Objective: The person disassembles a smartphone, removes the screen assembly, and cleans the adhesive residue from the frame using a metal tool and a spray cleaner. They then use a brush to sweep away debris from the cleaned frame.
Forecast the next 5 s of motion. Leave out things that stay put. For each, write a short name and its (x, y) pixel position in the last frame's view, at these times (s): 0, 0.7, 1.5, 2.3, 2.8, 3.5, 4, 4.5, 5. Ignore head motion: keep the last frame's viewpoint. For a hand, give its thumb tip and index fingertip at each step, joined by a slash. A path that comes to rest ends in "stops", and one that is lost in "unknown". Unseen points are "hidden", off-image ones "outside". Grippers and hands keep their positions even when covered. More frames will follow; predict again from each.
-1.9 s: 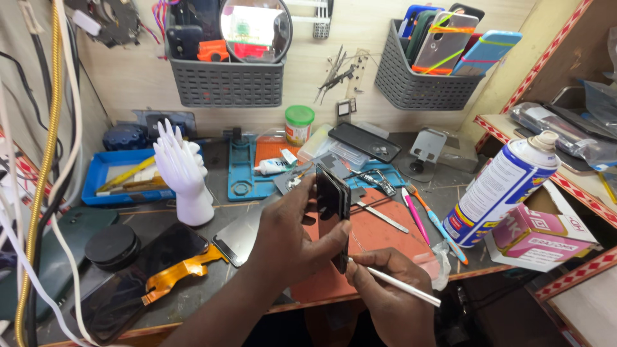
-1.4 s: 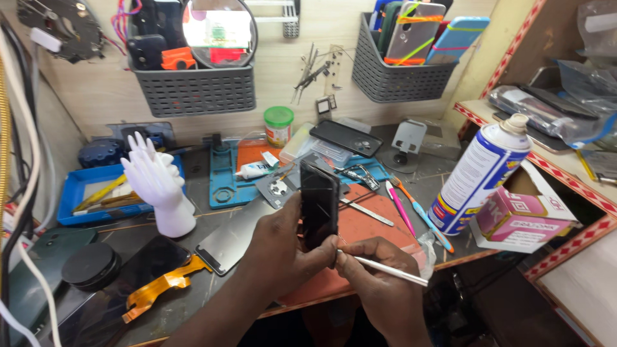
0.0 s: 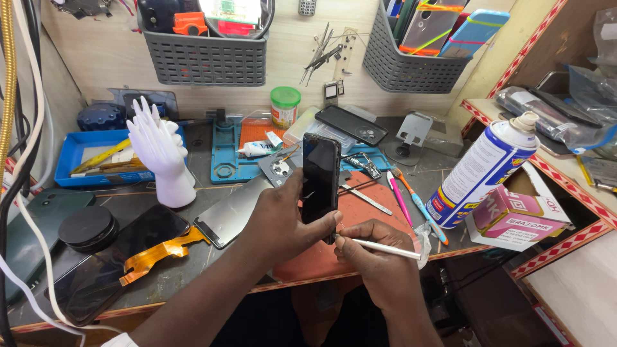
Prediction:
smartphone body frame: (332, 188) (329, 184) (324, 186) (323, 184) (315, 188) (355, 194) (363, 195) (362, 196) (381, 185)
phone screen assembly: (318, 185) (314, 180) (307, 183) (295, 187) (289, 187) (306, 194) (319, 194) (321, 194) (300, 179)
silver metal craft knife: (381, 248) (378, 249) (376, 244) (380, 246) (387, 224) (398, 190) (405, 190) (405, 190) (421, 186)
left hand: (337, 218)/(315, 181) (332, 211)/(301, 181) (321, 213)/(309, 182) (295, 199)/(305, 191) (309, 196)/(300, 186) (318, 195)/(329, 183) (327, 198)/(338, 188) (328, 199)/(337, 187) (313, 197)/(315, 190)
right hand: (342, 241)/(341, 236) (338, 238)/(340, 235) (340, 240)/(341, 234) (345, 235)/(346, 231) (407, 192)/(382, 204) (369, 192)/(348, 183) (376, 189)/(356, 183) (375, 187)/(358, 180) (389, 179)/(378, 178)

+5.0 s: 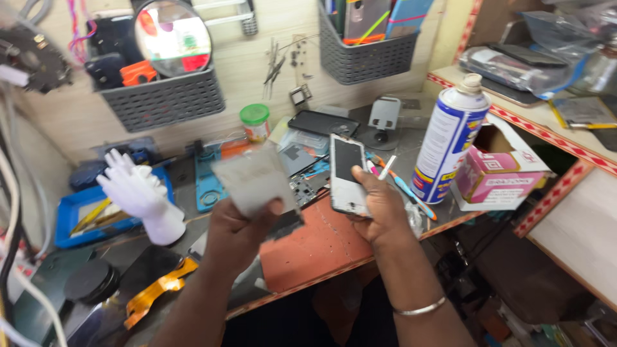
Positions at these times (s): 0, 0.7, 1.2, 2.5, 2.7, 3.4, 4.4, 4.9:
smartphone body frame: (349, 176) (332, 183) (279, 148) (284, 154) (283, 152) (272, 152) (278, 162) (282, 167)
phone screen assembly: (260, 191) (259, 209) (240, 233) stops
silver metal craft knife: (387, 169) (369, 171) (355, 176) (352, 176) (353, 175) (353, 177) (341, 183) (343, 190)
left hand: (277, 205)/(281, 197) (280, 194)/(246, 165) (281, 162)/(279, 162) (284, 171)/(277, 171) (281, 170)/(280, 165) (273, 162)/(274, 165) (277, 167)/(277, 174) (278, 169)/(282, 176)
right hand: (354, 169)/(345, 171) (347, 171)/(332, 173) (332, 178)/(327, 186) (321, 189)/(323, 192) (321, 189)/(323, 190) (322, 190)/(324, 191) (315, 201)/(315, 205) (313, 206)/(316, 212)

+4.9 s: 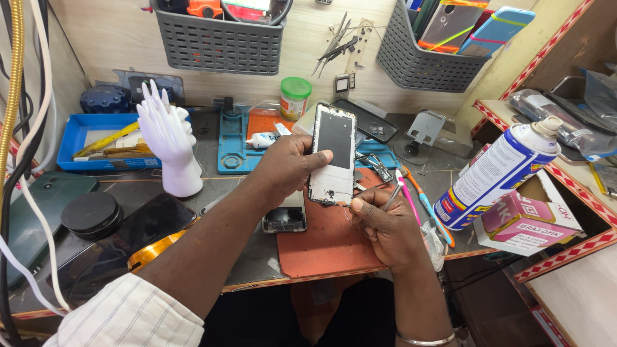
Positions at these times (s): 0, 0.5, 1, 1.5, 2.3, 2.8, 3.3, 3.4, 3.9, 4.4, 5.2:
smartphone body frame: (333, 154) (333, 148) (328, 140) (336, 152) (323, 144) (340, 146) (315, 124) (318, 127) (346, 145) (341, 148) (331, 181)
silver metal craft knife: (392, 197) (375, 206) (397, 195) (380, 202) (405, 200) (377, 208) (418, 213) (422, 202) (403, 194) (395, 191) (412, 205)
left hand: (330, 156)/(329, 164) (333, 156)/(321, 160) (328, 147)/(314, 154) (336, 156)/(323, 163) (323, 146)/(318, 151) (340, 155)/(324, 163) (318, 133)/(312, 134) (321, 135)/(316, 137) (345, 153)/(337, 160) (340, 152)/(326, 162) (333, 178)/(334, 182)
right hand: (356, 204)/(356, 211) (348, 204)/(349, 211) (360, 197)/(359, 190) (348, 208)/(351, 205) (362, 197)/(365, 190) (344, 213)/(350, 209) (385, 208)/(378, 207) (388, 194)/(375, 194) (367, 192)/(367, 198) (364, 195)/(358, 202) (377, 196)/(373, 197)

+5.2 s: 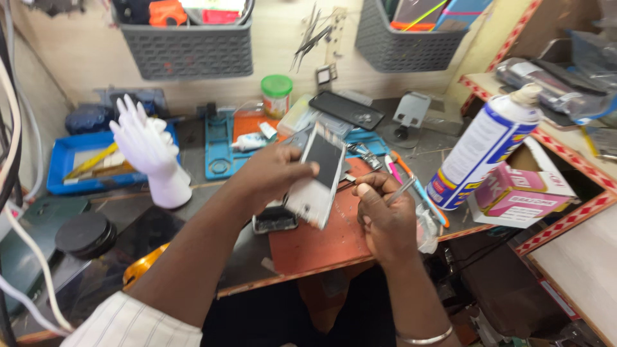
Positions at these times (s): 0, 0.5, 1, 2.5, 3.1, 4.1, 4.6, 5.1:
smartphone body frame: (316, 176) (302, 274) (296, 281) (304, 263) (303, 261) (305, 276) (301, 276) (302, 272)
silver metal craft knife: (399, 192) (348, 214) hidden (401, 265) (444, 252) (375, 241) (355, 272) (341, 276)
left hand: (317, 173)/(319, 177) (304, 269)/(296, 263) (297, 276)/(301, 267) (305, 282)/(301, 233) (299, 299)/(288, 237) (265, 262)/(306, 275) (276, 263)/(307, 286) (279, 255)/(309, 279)
right hand: (363, 187)/(360, 188) (327, 227)/(334, 221) (341, 224)/(349, 235) (373, 255)/(379, 248) (452, 247)/(427, 249) (364, 244)/(369, 229) (358, 255)/(362, 239) (352, 251)/(351, 234)

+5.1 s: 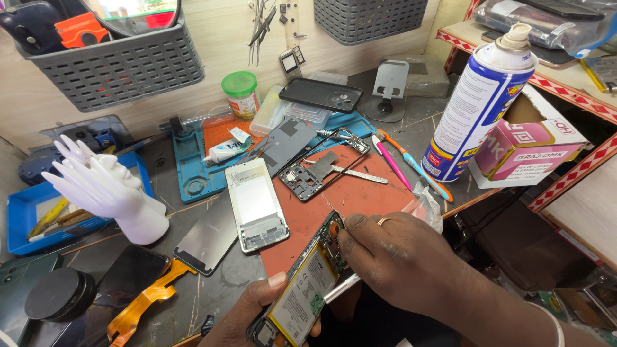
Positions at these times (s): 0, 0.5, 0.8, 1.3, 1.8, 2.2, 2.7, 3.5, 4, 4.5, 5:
smartphone body frame: (304, 284) (304, 285) (299, 282) (301, 285) (302, 287) (310, 287) (316, 281) (320, 285) (324, 281) (323, 281) (329, 283)
silver metal craft knife: (343, 287) (339, 287) (371, 260) (374, 247) (377, 252) (398, 220) (402, 222) (412, 224) (390, 264) (362, 270) (359, 272)
left hand: (274, 273)/(314, 289) (273, 272)/(314, 287) (266, 267)/(312, 288) (268, 270)/(310, 296) (272, 268)/(309, 298) (277, 277)/(313, 296) (286, 294)/(308, 277) (292, 297)/(314, 282) (302, 291)/(317, 279) (303, 284)/(323, 276) (306, 290)/(338, 283)
right hand: (351, 254)/(345, 236) (351, 255)/(340, 234) (351, 251)/(350, 231) (355, 248)/(359, 233) (355, 247)/(356, 233) (352, 250)/(359, 241) (348, 244)/(350, 235) (357, 249)/(361, 237) (360, 238)/(369, 227) (361, 242)/(368, 226) (374, 258)/(373, 240)

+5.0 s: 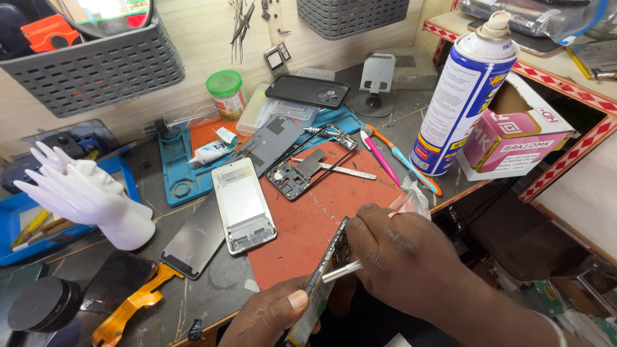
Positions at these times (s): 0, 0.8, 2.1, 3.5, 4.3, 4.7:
smartphone body frame: (318, 281) (249, 273) (283, 257) (275, 254) (269, 261) (267, 261)
silver metal craft knife: (343, 271) (327, 94) (509, 180) (328, 207) stops
blue and white spray can: (462, 99) (462, 99) (462, 99) (520, 272) (341, 319) (329, 321)
left hand: (293, 290)/(329, 280) (205, 264)/(267, 248) (285, 297)/(254, 233) (284, 293)/(228, 222) (273, 302)/(235, 233) (274, 306)/(232, 233)
right hand: (362, 255)/(360, 237) (319, 130)/(330, 135) (497, 155)/(501, 144) (412, 251)/(462, 190) (316, 345)/(305, 281) outside/(293, 287)

